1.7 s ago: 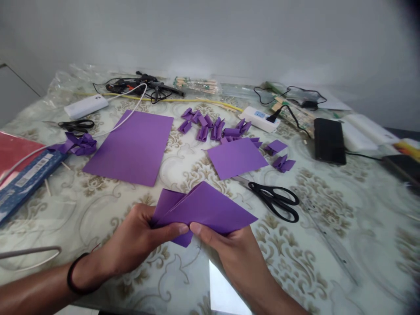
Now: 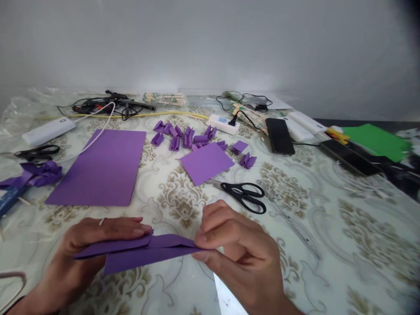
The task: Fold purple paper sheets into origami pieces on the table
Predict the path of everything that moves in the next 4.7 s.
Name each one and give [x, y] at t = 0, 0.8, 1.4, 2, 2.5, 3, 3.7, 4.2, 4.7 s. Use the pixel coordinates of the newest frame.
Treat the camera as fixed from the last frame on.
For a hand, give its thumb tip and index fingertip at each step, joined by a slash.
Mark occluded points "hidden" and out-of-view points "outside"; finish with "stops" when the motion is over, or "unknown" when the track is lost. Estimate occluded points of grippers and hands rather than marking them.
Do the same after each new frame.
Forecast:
partly folded purple paper sheet: [141, 251] [137, 276] [137, 273] [140, 274] [140, 266] [165, 218] [167, 217] [179, 216] [182, 216]
right hand: [187, 249]/[194, 252] [174, 273]/[169, 267] [174, 267]/[189, 277] [176, 268]/[170, 270] [174, 252]/[195, 265] [202, 208]/[206, 218] [182, 223]/[180, 228] [180, 225]/[181, 230] [180, 228]/[183, 219]

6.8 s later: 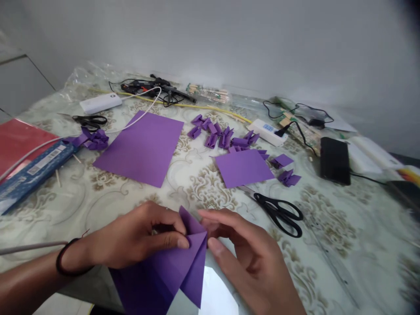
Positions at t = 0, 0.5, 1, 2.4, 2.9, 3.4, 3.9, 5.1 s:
partly folded purple paper sheet: [167, 270] [169, 276] [172, 283] [165, 281] [164, 283] [159, 280] [154, 278] [152, 273]
left hand: [193, 242]/[178, 256] [192, 246]/[196, 253] [200, 257]/[197, 251] [199, 247]/[197, 245] [198, 249]/[195, 249] [195, 244]/[191, 246] [195, 242]/[191, 248] [195, 234]/[193, 242]
right hand: [208, 237]/[198, 214] [205, 234]/[193, 226] [197, 235]/[195, 240] [197, 233]/[196, 246] [195, 235]/[197, 248] [197, 232]/[194, 248] [196, 236]/[196, 248] [199, 228]/[202, 243]

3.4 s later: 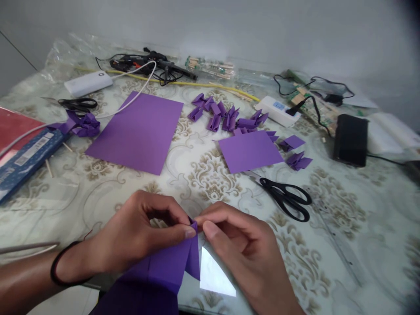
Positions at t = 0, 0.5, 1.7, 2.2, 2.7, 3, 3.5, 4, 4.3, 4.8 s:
partly folded purple paper sheet: [157, 273] [152, 272] [149, 267] [150, 261] [169, 238] [172, 231] [168, 237] [170, 236] [169, 240] [166, 245]
left hand: [197, 233]/[192, 236] [196, 231]/[192, 238] [196, 224]/[194, 231] [192, 219]/[191, 228] [185, 221]/[192, 219] [181, 220]/[186, 217] [187, 221]/[193, 212] [187, 217]/[192, 215] [193, 222]/[191, 224] [189, 216]/[187, 223]
right hand: [199, 222]/[195, 239] [197, 226]/[198, 239] [201, 217]/[204, 234] [204, 214]/[203, 226] [226, 206]/[226, 216] [231, 204]/[230, 210] [224, 204]/[223, 215] [223, 205]/[223, 214] [216, 206]/[217, 219] [201, 215]/[197, 209]

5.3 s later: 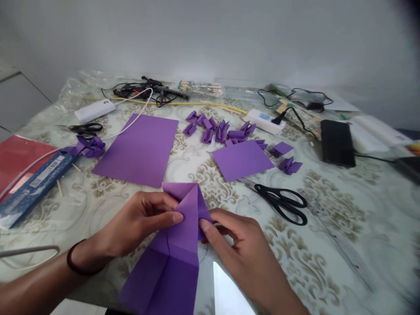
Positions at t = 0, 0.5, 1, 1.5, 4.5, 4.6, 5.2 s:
partly folded purple paper sheet: [174, 245] [188, 227] [192, 234] [182, 247] [204, 233] [200, 244] [221, 279]
left hand: [185, 215]/[184, 221] [178, 208]/[179, 182] [165, 223]/[182, 228] [167, 245]/[164, 242] [116, 161]/[144, 168] unknown
right hand: [200, 218]/[207, 243] [203, 211]/[202, 193] [215, 213]/[199, 193] [231, 226]/[216, 207] [251, 219]/[259, 224] [243, 226]/[249, 232] [232, 237]/[240, 235]

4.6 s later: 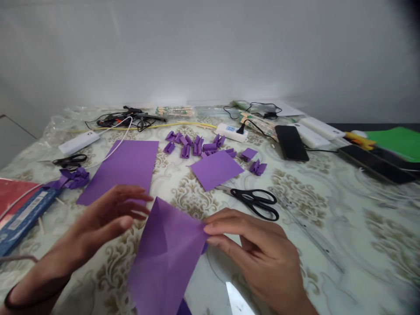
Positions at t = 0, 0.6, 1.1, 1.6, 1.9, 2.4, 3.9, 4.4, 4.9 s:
partly folded purple paper sheet: [167, 254] [184, 281] [188, 280] [182, 281] [173, 275] [200, 247] [175, 218] [167, 235] [166, 227]
right hand: [205, 231]/[202, 235] [192, 242]/[198, 239] [199, 235]/[199, 239] [196, 233]/[200, 234] [205, 226]/[204, 230] [245, 200]/[243, 205] [220, 226]/[226, 207] [220, 224]/[223, 218] [212, 233]/[215, 242]

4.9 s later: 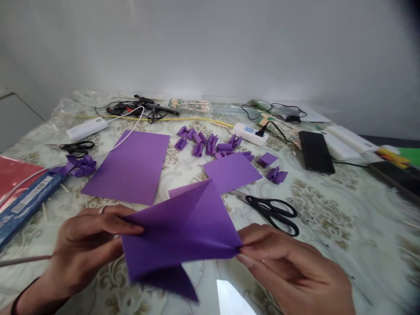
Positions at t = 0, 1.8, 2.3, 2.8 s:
partly folded purple paper sheet: [182, 234] [164, 245] [158, 249] [159, 230]
left hand: [136, 233]/[135, 231] [105, 249]/[122, 243] [112, 258]/[124, 247] unknown

